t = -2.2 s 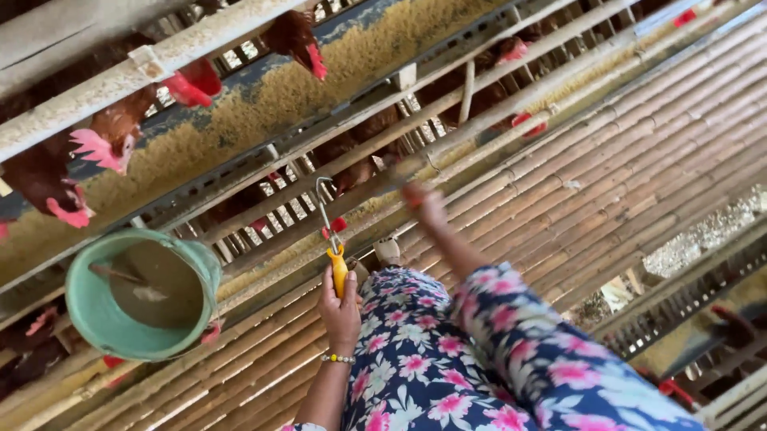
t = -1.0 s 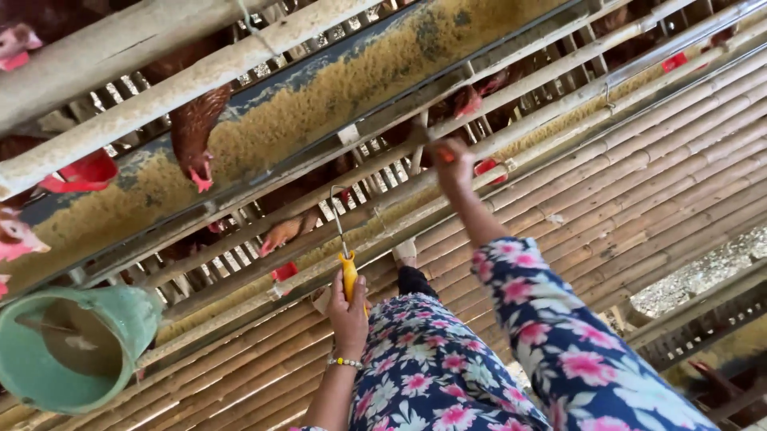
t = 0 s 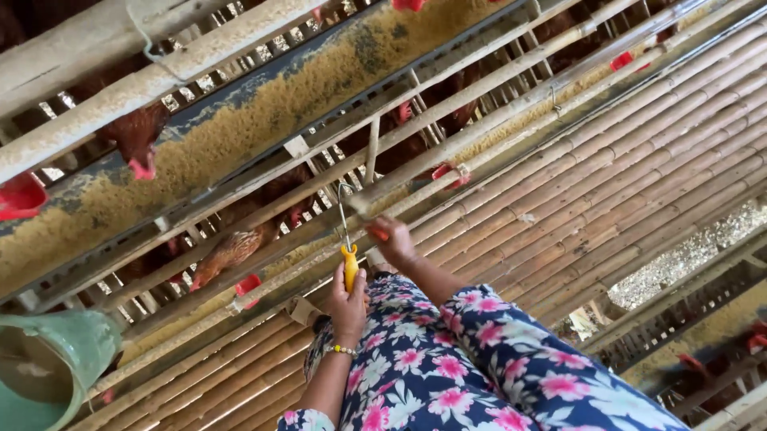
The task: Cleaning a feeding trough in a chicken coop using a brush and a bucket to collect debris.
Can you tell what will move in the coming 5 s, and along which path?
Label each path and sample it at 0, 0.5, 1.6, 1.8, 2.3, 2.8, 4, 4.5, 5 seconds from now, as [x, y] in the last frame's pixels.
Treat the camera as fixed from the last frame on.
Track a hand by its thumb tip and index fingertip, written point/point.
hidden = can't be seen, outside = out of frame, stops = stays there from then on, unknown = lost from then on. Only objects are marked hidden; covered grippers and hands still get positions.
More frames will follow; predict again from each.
yellow-handled paint roller frame: [348, 243] [342, 248] [320, 264] [317, 264] [372, 232] [372, 222] [326, 250] [312, 263] [318, 267]
orange-handled paintbrush: [366, 218] [405, 183] [434, 172] [335, 236] [431, 182] [449, 192] [438, 180] [383, 201] [357, 223]
left hand: [362, 268]/[347, 259] [358, 276]/[343, 268] [338, 289]/[324, 283] [337, 290]/[323, 284] [367, 261]/[361, 243] [365, 244]/[361, 230] [318, 272]/[316, 257] [310, 287]/[303, 276] [323, 289]/[316, 281]
right hand: [376, 226]/[375, 223] [410, 199]/[402, 191] [428, 189]/[421, 185] [358, 248]/[343, 246] [433, 190]/[430, 187] [452, 198]/[452, 194] [443, 182]/[446, 179] [391, 206]/[386, 201] [370, 228]/[364, 227]

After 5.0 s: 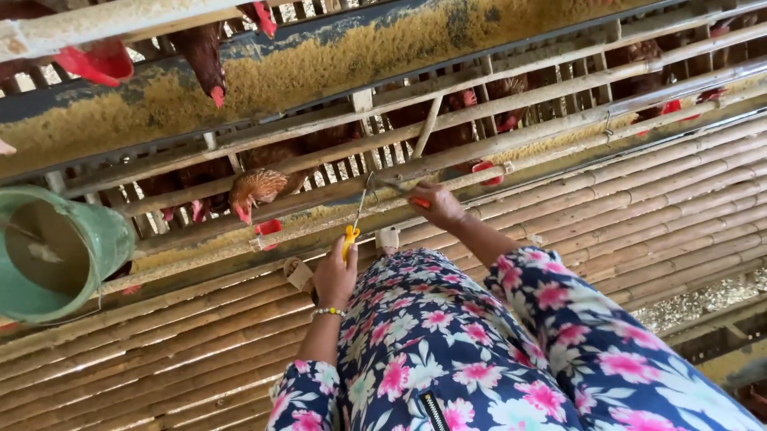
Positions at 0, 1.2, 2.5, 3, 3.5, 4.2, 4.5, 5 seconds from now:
yellow-handled paint roller frame: [355, 224] [352, 222] [361, 233] [369, 234] [374, 231] [373, 229] [375, 235] [364, 233]
orange-handled paintbrush: [403, 192] [403, 183] [420, 181] [417, 188] [407, 185] [414, 181] [410, 181] [373, 189]
left hand: [357, 246]/[348, 238] [359, 241]/[348, 237] [370, 264]/[366, 245] [377, 247]/[379, 247] [378, 248]/[387, 254] [389, 251]/[383, 250] [389, 251]/[378, 248] [375, 251]/[370, 251]
right hand: [413, 200]/[409, 197] [406, 195]/[406, 189] [416, 182]/[419, 181] [414, 188]/[416, 185] [406, 190]/[406, 185] [416, 187]/[413, 183] [414, 191]/[410, 186] [380, 194]/[375, 189]

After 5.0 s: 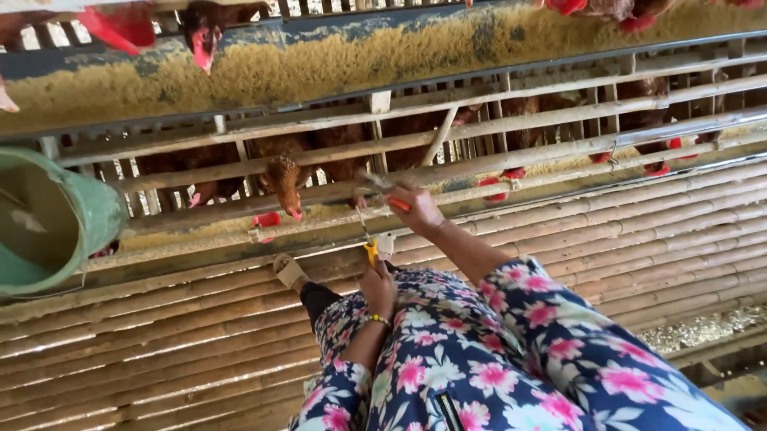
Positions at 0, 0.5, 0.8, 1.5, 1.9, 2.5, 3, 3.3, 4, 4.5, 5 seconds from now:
yellow-handled paint roller frame: [368, 237] [359, 229] [367, 227] [388, 214] [376, 222] [382, 215] [363, 212] [338, 220] [255, 244] [153, 257] [155, 259]
orange-handled paintbrush: [383, 194] [418, 192] [405, 198] [452, 175] [478, 147] [481, 127] [423, 146] [412, 152] [367, 164] [316, 174] [251, 221]
left hand: [378, 257]/[372, 256] [368, 250]/[366, 256] [375, 246]/[374, 255] [389, 232]/[387, 242] [380, 243]/[379, 254] [387, 235]/[386, 249] [371, 232]/[372, 247] [343, 236]/[350, 250] [250, 265]/[258, 273] [152, 286]/[166, 293] [154, 286]/[167, 291]
right hand: [390, 200]/[386, 194] [417, 196]/[417, 194] [411, 201]/[414, 195] [446, 173]/[449, 172] [478, 140]/[488, 144] [482, 130]/[487, 131] [411, 165]/[411, 158] [405, 173]/[402, 166] [371, 162]/[376, 165] [319, 170]/[325, 169] [253, 235]/[252, 230]

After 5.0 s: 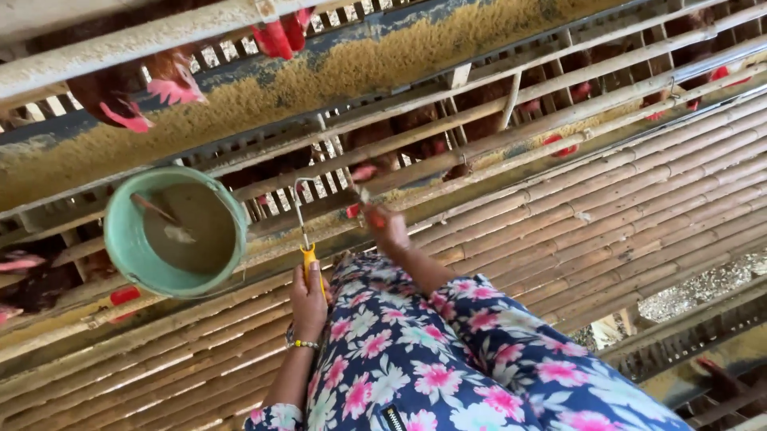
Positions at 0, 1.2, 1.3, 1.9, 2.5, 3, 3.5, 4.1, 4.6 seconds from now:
yellow-handled paint roller frame: [306, 242] [198, 274] [188, 272] [197, 268] [201, 258] [186, 258] [180, 267] [181, 275] [188, 270]
orange-handled paintbrush: [364, 201] [354, 209] [325, 218] [288, 187] [352, 173] [280, 190] [213, 237] [188, 259] [213, 239]
left hand: [313, 265]/[318, 270] [196, 302]/[206, 301] [188, 303]/[199, 301] [195, 296]/[203, 293] [205, 282]/[215, 288] [197, 283]/[209, 288] [192, 290]/[195, 296] [187, 298]/[189, 299] [196, 290]/[197, 293]
right hand: [368, 215]/[367, 209] [350, 217]/[350, 214] [328, 225]/[328, 221] [286, 189]/[291, 187] [351, 167]/[365, 173] [277, 193]/[278, 188] [215, 243]/[213, 237] [201, 271]/[195, 265] [212, 242]/[209, 238]

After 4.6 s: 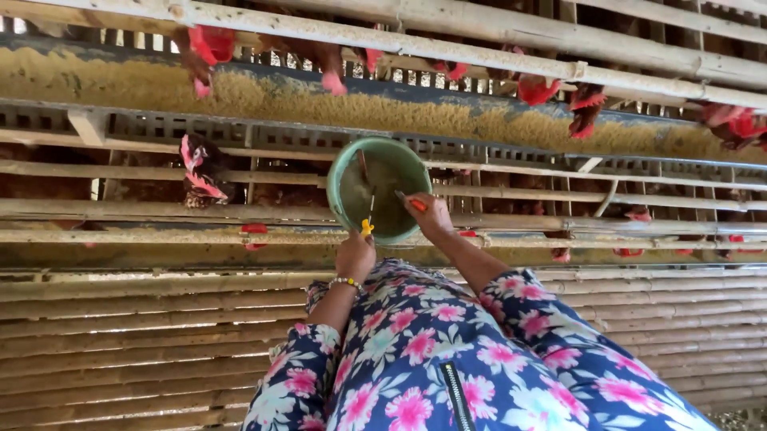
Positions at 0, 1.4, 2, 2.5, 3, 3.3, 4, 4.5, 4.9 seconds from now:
yellow-handled paint roller frame: [369, 218] [369, 209] [371, 213] [379, 221] [403, 225] [411, 222] [441, 217] [443, 219] [453, 221]
orange-handled paintbrush: [407, 200] [418, 209] [433, 215] [427, 212] [443, 208] [455, 183] [465, 173] [479, 181] [459, 178]
left hand: [372, 235]/[362, 240] [369, 228]/[362, 233] [370, 232]/[361, 234] [377, 240]/[366, 244] [409, 247]/[399, 252] [423, 246]/[410, 250] [453, 240]/[439, 241] [455, 239]/[440, 241] [462, 242]/[447, 243]
right hand: [405, 202]/[404, 198] [422, 220]/[421, 217] [450, 231]/[454, 227] [448, 239]/[449, 228] [466, 237]/[462, 230] [463, 199]/[458, 197] [470, 192]/[469, 186] [476, 192]/[476, 191] [463, 192]/[465, 189]

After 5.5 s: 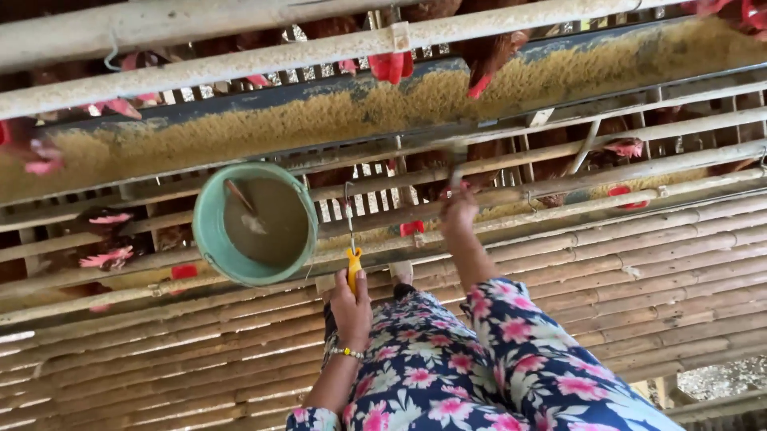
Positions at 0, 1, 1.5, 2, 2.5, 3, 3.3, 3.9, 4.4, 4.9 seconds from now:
yellow-handled paint roller frame: [354, 245] [363, 253] [356, 254] [366, 252] [435, 234] [471, 220] [479, 215] [477, 214] [471, 217] [466, 215]
orange-handled paintbrush: [455, 174] [412, 177] [411, 176] [428, 171] [502, 163] [494, 155] [541, 156] [485, 165] [443, 175] [532, 164]
left hand: [365, 274]/[360, 274] [373, 279]/[370, 280] [368, 286]/[365, 282] [373, 283]/[366, 280] [444, 262]/[432, 260] [483, 248]/[470, 248] [489, 241]/[477, 241] [490, 240]/[478, 239] [485, 241]/[472, 241] [482, 241]/[467, 240]
right hand: [457, 195]/[455, 186] [408, 195]/[410, 190] [411, 199]/[412, 188] [432, 195]/[437, 188] [510, 182]/[505, 183] [503, 172]/[500, 173] [540, 166]/[536, 164] [496, 185]/[498, 173] [456, 193]/[454, 185] [534, 181]/[532, 179]

